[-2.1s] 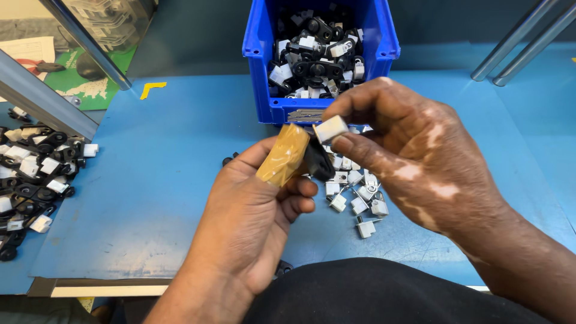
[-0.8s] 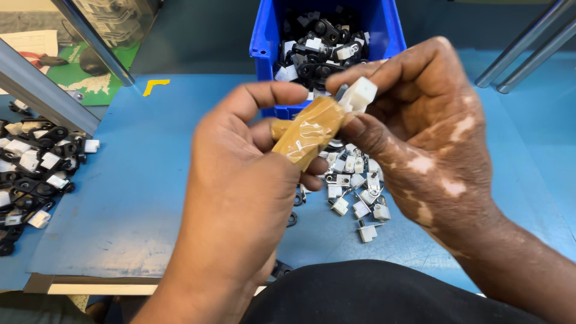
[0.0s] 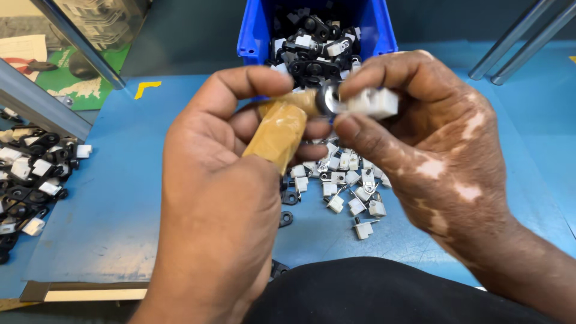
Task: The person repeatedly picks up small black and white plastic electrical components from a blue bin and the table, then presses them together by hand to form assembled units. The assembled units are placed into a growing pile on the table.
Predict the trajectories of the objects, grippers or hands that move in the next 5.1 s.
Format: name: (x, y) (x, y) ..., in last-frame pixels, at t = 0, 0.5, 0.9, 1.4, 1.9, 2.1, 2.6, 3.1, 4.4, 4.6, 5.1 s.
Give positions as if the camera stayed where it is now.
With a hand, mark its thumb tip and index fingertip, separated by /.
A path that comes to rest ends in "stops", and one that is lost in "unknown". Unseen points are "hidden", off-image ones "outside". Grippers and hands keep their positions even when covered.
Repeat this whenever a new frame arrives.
white plastic switch with metal tab: (372, 103) (343, 147) (346, 143) (344, 54) hidden hidden hidden hidden hidden hidden hidden
black oval rubber cover: (328, 99) (344, 106) (344, 115) (333, 55) hidden hidden hidden hidden hidden hidden hidden
white plastic switch with metal tab: (336, 204) (336, 204) (336, 204) (336, 204) (330, 198) (329, 152) (323, 141) (330, 124) (376, 92) (358, 111) (345, 125)
black oval rubber cover: hidden hidden hidden hidden (278, 162) (301, 158) (312, 163) (331, 152) (330, 100) (324, 103) (325, 106)
left hand: (294, 125)/(284, 101) (329, 123)/(321, 78) (330, 104)/(323, 64) (293, 209)/(279, 190) (269, 178)/(271, 167) (282, 183)/(289, 165) (287, 131)/(309, 138) (300, 170)/(308, 123) (296, 126)/(284, 98) (310, 106)/(284, 67) (290, 147)/(286, 98)
right hand: (344, 126)/(352, 92) (319, 179)/(358, 130) (330, 180)/(373, 134) (361, 121)/(382, 55) (330, 203)/(321, 192) (331, 172)/(323, 159) (322, 152)/(323, 130) (335, 137)/(327, 114) (353, 107)/(359, 93) (330, 115)/(339, 95) (327, 157)/(355, 103)

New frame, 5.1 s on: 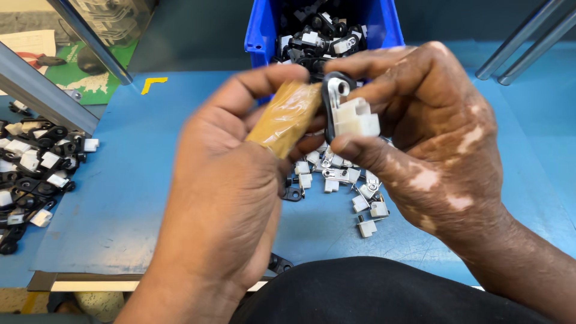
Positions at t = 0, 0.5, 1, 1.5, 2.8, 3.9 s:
white plastic switch with metal tab: (355, 120) (358, 142) (341, 147) hidden hidden hidden
black oval rubber cover: (331, 102) (356, 109) (324, 141) hidden hidden hidden
white plastic switch with metal tab: hidden hidden hidden hidden (335, 177) (332, 133)
black oval rubber cover: hidden hidden hidden hidden (263, 126) (307, 141)
left hand: (295, 143)/(291, 93) (341, 117)/(341, 51) (292, 97)/(296, 103) (269, 195)/(278, 180) (266, 144)/(265, 134) (293, 142)/(315, 141)
right hand: (333, 153)/(362, 98) (323, 179)/(387, 93) (330, 187)/(337, 137) (326, 178)/(328, 162) (336, 188)/(330, 177) (339, 150)/(334, 122)

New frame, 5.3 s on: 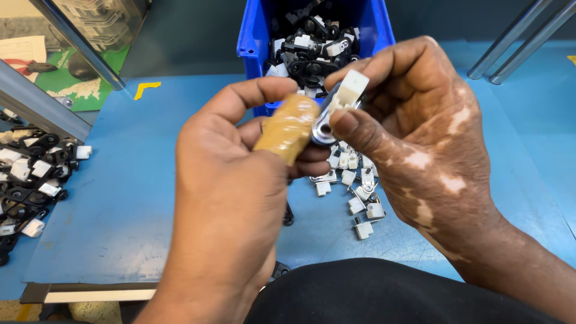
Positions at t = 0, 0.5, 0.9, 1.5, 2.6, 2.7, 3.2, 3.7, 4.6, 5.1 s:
white plastic switch with metal tab: (349, 92) (382, 113) (370, 117) (349, 138) hidden hidden hidden hidden hidden hidden
black oval rubber cover: (323, 121) (348, 109) (335, 117) (351, 94) hidden hidden hidden hidden hidden hidden
white plastic switch with metal tab: hidden hidden hidden hidden hidden hidden (292, 152) (321, 125) (331, 98) (335, 108)
black oval rubber cover: hidden hidden hidden hidden hidden (262, 136) (259, 160) (291, 144) (319, 134) (319, 145)
left hand: (302, 113)/(292, 98) (320, 138)/(303, 101) (323, 112)/(303, 90) (336, 99)/(324, 47) (269, 156)/(267, 143) (267, 146)/(259, 134) (240, 163)/(253, 156) (283, 161)/(298, 147) (298, 136)/(294, 107) (314, 128)/(304, 105)
right hand: (336, 106)/(360, 67) (332, 112)/(345, 92) (338, 122)/(346, 110) (321, 161)/(353, 105) (356, 116)/(355, 95) (330, 156)/(333, 142) (291, 162)/(297, 149) (327, 143)/(327, 112) (328, 124)/(349, 87) (325, 136)/(334, 75)

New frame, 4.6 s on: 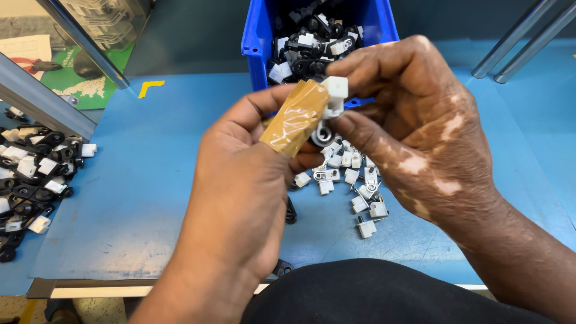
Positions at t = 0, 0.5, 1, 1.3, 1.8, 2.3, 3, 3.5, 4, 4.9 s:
white plastic switch with metal tab: (334, 95) (338, 105) (355, 108) (361, 115) (329, 153) (331, 170) (308, 69) hidden hidden hidden
black oval rubber cover: (322, 131) (322, 142) (322, 127) (326, 125) (313, 152) (319, 156) (301, 75) hidden hidden hidden
white plastic switch with metal tab: (367, 229) (367, 229) (367, 229) (367, 229) (367, 229) (367, 229) (367, 229) (338, 216) (309, 186) (240, 164)
black oval rubber cover: (283, 267) (283, 267) (283, 267) (283, 267) (283, 267) (283, 267) (266, 259) (245, 209) (244, 176) (249, 163)
left hand: (301, 133)/(298, 105) (318, 125)/(308, 103) (294, 121)/(288, 114) (302, 138)/(276, 111) (298, 149)/(281, 124) (304, 129)/(309, 111) (255, 259)/(269, 250) (238, 218)/(245, 196) (233, 185)/(245, 169) (248, 172)/(263, 166)
right hand: (331, 121)/(352, 84) (328, 133)/(338, 73) (348, 126)/(352, 104) (347, 134)/(349, 108) (311, 168)/(331, 138) (296, 199)/(347, 145) (335, 97)/(340, 69) (330, 228)/(341, 209) (309, 194)/(315, 178) (274, 171)/(264, 153)

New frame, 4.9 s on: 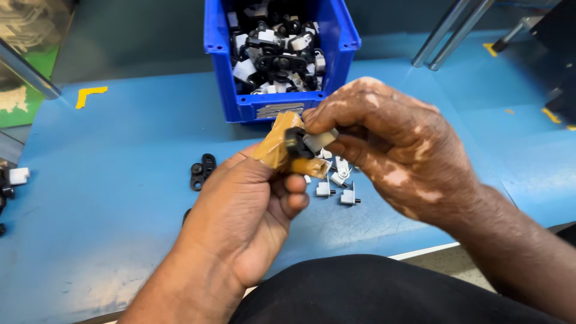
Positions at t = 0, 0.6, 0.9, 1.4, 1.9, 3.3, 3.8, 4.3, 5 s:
white plastic switch with metal tab: (320, 140) (322, 97) (338, 75) (380, 71) (370, 72) hidden hidden (385, 147) hidden
black oval rubber cover: (298, 143) (310, 111) (318, 77) (347, 100) (341, 84) (436, 55) (450, 50) (370, 148) hidden
white plastic switch with metal tab: (347, 196) (347, 196) (347, 196) (347, 196) (347, 196) (347, 196) (347, 196) (357, 188) (364, 183)
left hand: (282, 155)/(297, 148) (296, 120)/(297, 95) (317, 110)/(310, 77) (322, 83)/(322, 78) (325, 95)/(310, 59) (380, 42)/(386, 2) (376, 100)/(379, 35) (304, 121)/(301, 104) (283, 158)/(302, 129)
right hand: (324, 150)/(315, 132) (341, 127)/(334, 82) (348, 108)/(356, 77) (363, 101)/(386, 60) (351, 96)/(355, 75) (401, 143)/(485, 19) (399, 133)/(467, 25) (366, 180)/(354, 151) (365, 201)/(370, 185)

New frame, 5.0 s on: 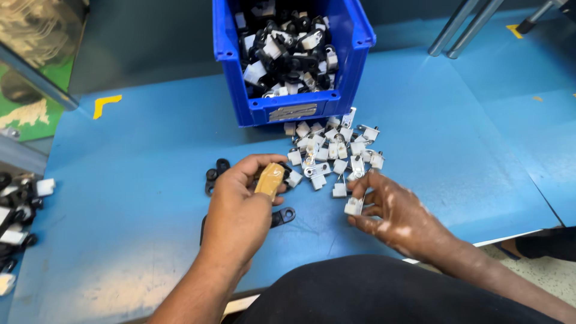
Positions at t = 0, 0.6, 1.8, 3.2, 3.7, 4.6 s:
white plastic switch with metal tab: (354, 206) (341, 177) (336, 158) (370, 139) (418, 137) (384, 147)
black oval rubber cover: (284, 172) (297, 190) (314, 174) (346, 161) (380, 155) (352, 137)
left hand: (271, 192)/(288, 161) (289, 200)/(289, 188) (291, 178)/(309, 165) (325, 151)/(326, 141) (368, 145)/(359, 122) (332, 121)/(318, 93)
right hand: (356, 223)/(359, 206) (320, 192)/(324, 169) (345, 170)/(344, 144) (368, 163)/(377, 116) (401, 160)/(433, 106) (355, 153)/(360, 105)

